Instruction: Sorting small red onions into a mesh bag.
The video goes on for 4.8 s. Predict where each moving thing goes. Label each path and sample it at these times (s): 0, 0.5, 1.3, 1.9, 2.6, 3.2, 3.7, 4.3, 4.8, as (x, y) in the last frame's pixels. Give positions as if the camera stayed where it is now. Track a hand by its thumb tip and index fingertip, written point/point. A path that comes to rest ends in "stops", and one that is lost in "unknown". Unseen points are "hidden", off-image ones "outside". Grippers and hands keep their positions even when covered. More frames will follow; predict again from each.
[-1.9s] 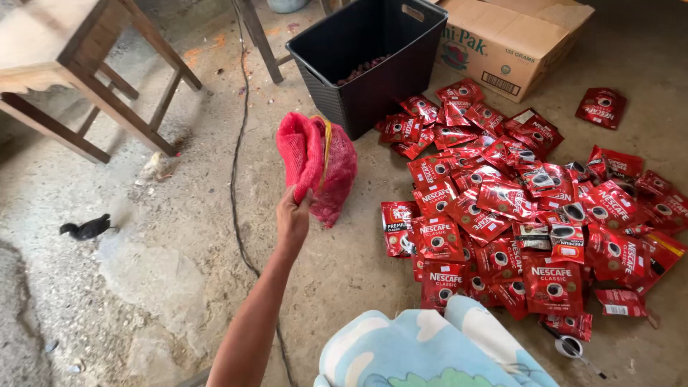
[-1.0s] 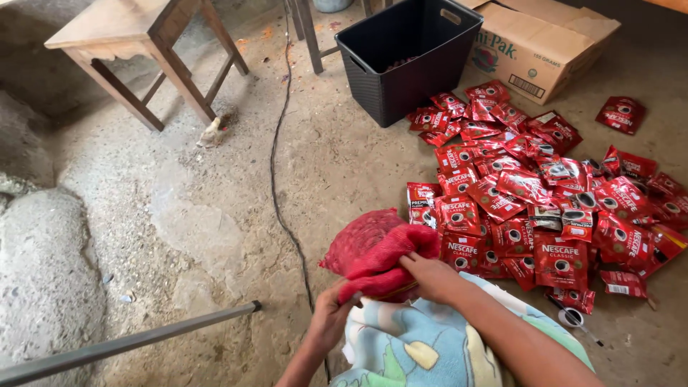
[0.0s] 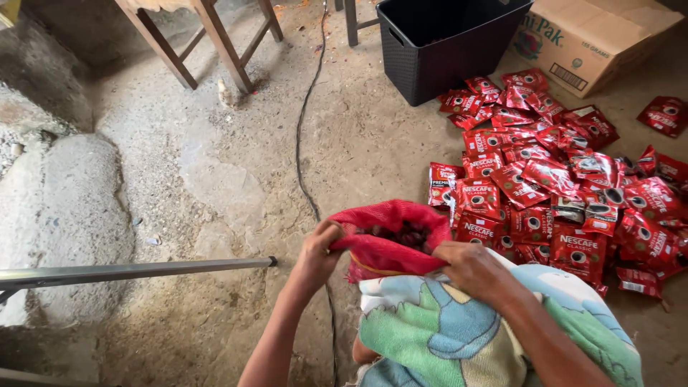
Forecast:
red mesh bag of onions: (390, 241) (402, 257) (408, 261) (420, 254) stops
left hand: (351, 248)/(343, 242) (358, 303)/(357, 287) (389, 224)/(402, 200) (407, 225)/(425, 199) (415, 278)/(418, 278) (433, 245)/(430, 245) (418, 248)/(421, 245) (422, 252)/(421, 249) (431, 255)/(421, 240)
right hand: (444, 268)/(436, 260) (435, 317)/(438, 300) (433, 332)/(432, 328) (425, 276)/(439, 271) (457, 287)/(466, 253) (456, 290)/(450, 259) (457, 278)/(461, 250) (443, 278)/(455, 256) (453, 279)/(454, 244)

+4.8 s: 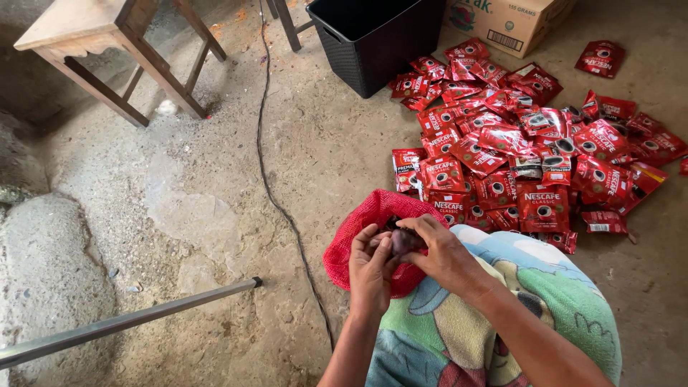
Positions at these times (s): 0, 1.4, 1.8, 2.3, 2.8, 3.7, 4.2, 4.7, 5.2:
small red onion with stem: (400, 243) (389, 245) (372, 242) (373, 244) (379, 245) (407, 249) (410, 252) (411, 261) (411, 261)
left hand: (383, 240)/(375, 227) (385, 247)/(373, 236) (365, 246)/(356, 236) (365, 248)/(362, 230) (366, 255)/(355, 230) (401, 254)/(400, 236) (411, 253)/(410, 240) (404, 252)/(414, 250) (409, 255)/(416, 249)
right hand: (405, 257)/(400, 224) (401, 239)/(401, 237) (406, 243)/(404, 239) (403, 247)/(404, 240) (403, 240)/(402, 237) (413, 247)/(409, 231) (414, 233)/(416, 233) (407, 243)/(403, 235) (407, 242)/(412, 240)

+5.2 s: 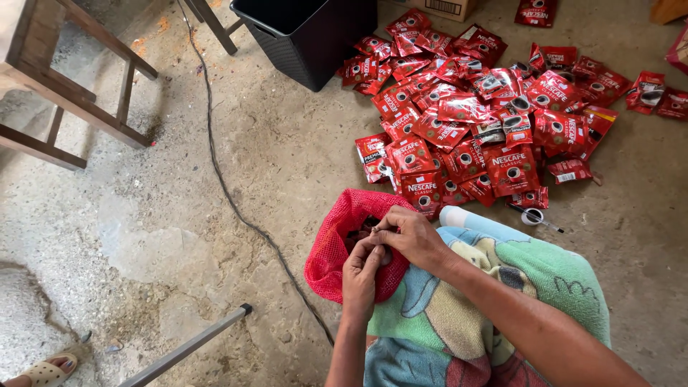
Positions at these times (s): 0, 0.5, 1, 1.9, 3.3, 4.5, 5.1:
small red onion with stem: (382, 255) (380, 255) (377, 245) (382, 252) (367, 245) (364, 242) (364, 241)
left hand: (379, 249)/(385, 241) (372, 246)/(381, 243) (376, 244)/(381, 240) (372, 251)/(377, 236) (356, 248)/(355, 240) (363, 251)/(348, 232) (360, 249)/(355, 234)
right hand: (374, 237)/(378, 233) (372, 244)/(368, 236) (371, 232)/(377, 232) (375, 235)/(370, 234) (378, 251)/(370, 232) (378, 250)/(384, 232) (380, 240)/(384, 237)

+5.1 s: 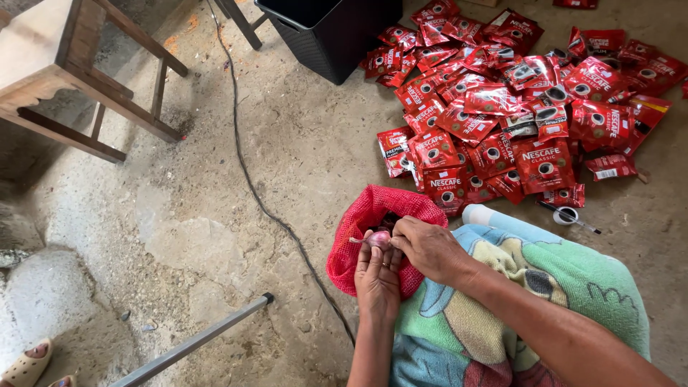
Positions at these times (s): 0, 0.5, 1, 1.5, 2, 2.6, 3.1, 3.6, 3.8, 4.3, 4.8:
small red onion with stem: (378, 240) (376, 241) (375, 244) (377, 246) (380, 246) (376, 247) (377, 252) (382, 248) (387, 249) (388, 248) (394, 254)
left hand: (374, 248)/(370, 232) (371, 250)/(363, 232) (385, 251)/(364, 230) (383, 255)/(354, 232) (377, 249)/(371, 234) (376, 252)/(368, 236) (386, 255)/(376, 235) (381, 250)/(383, 243) (383, 247)/(387, 240) (388, 248)/(390, 238) (381, 247)/(391, 235)
right hand: (394, 239)/(398, 236) (392, 245)/(393, 238) (397, 237)/(401, 234) (393, 245)/(394, 238) (395, 237)/(397, 235) (392, 239)/(388, 233) (386, 239)/(397, 241) (394, 223)/(392, 226) (385, 251)/(380, 233) (387, 238)/(387, 234) (391, 225)/(387, 222)

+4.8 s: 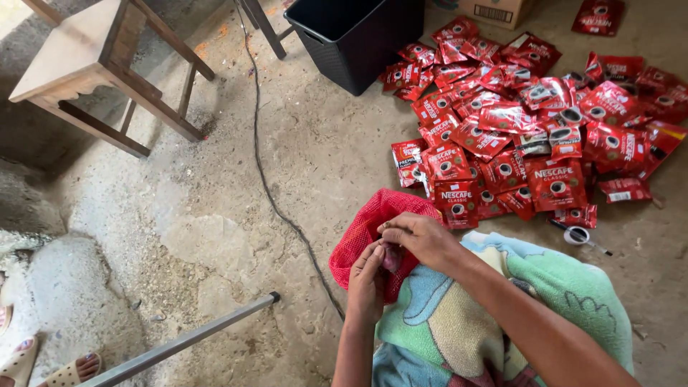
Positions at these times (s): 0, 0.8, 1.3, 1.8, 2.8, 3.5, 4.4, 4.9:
small red onion with stem: (390, 257) (401, 241) (377, 248) (384, 240) (381, 234) (387, 233) (391, 245) (380, 240)
left hand: (379, 250)/(389, 239) (396, 241)/(409, 238) (357, 246)/(364, 239) (368, 245)/(372, 236) (371, 245)/(366, 228) (373, 244)/(376, 238) (375, 246)/(375, 231) (366, 244)/(372, 234)
right hand: (389, 228)/(386, 226) (396, 220)/(396, 223) (395, 221)/(393, 220) (383, 253)/(375, 228) (388, 247)/(381, 222) (388, 251)/(380, 222) (393, 228)/(389, 238) (395, 234)/(394, 232)

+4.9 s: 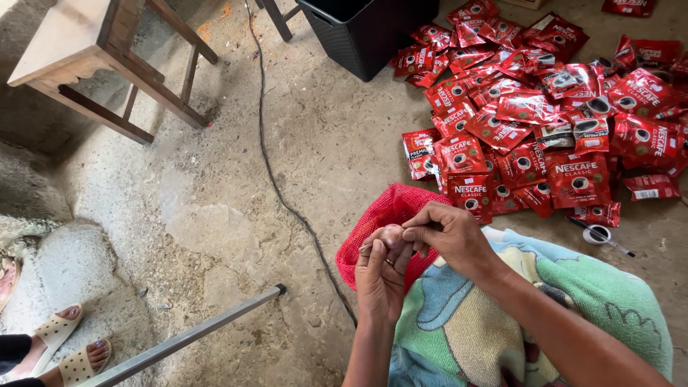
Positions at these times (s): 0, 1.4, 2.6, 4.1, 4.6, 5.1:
small red onion with stem: (391, 238) (391, 238) (384, 244) (446, 220) (437, 216) (437, 216)
left hand: (376, 242)/(383, 231) (396, 251)/(367, 227) (387, 249)/(357, 230) (406, 268)/(367, 210) (387, 255)/(386, 241) (369, 223)/(368, 222)
right hand: (407, 232)/(405, 230) (407, 229)/(402, 228) (417, 248)/(406, 222) (443, 225)/(452, 212) (432, 225)/(440, 208) (433, 224)/(440, 209)

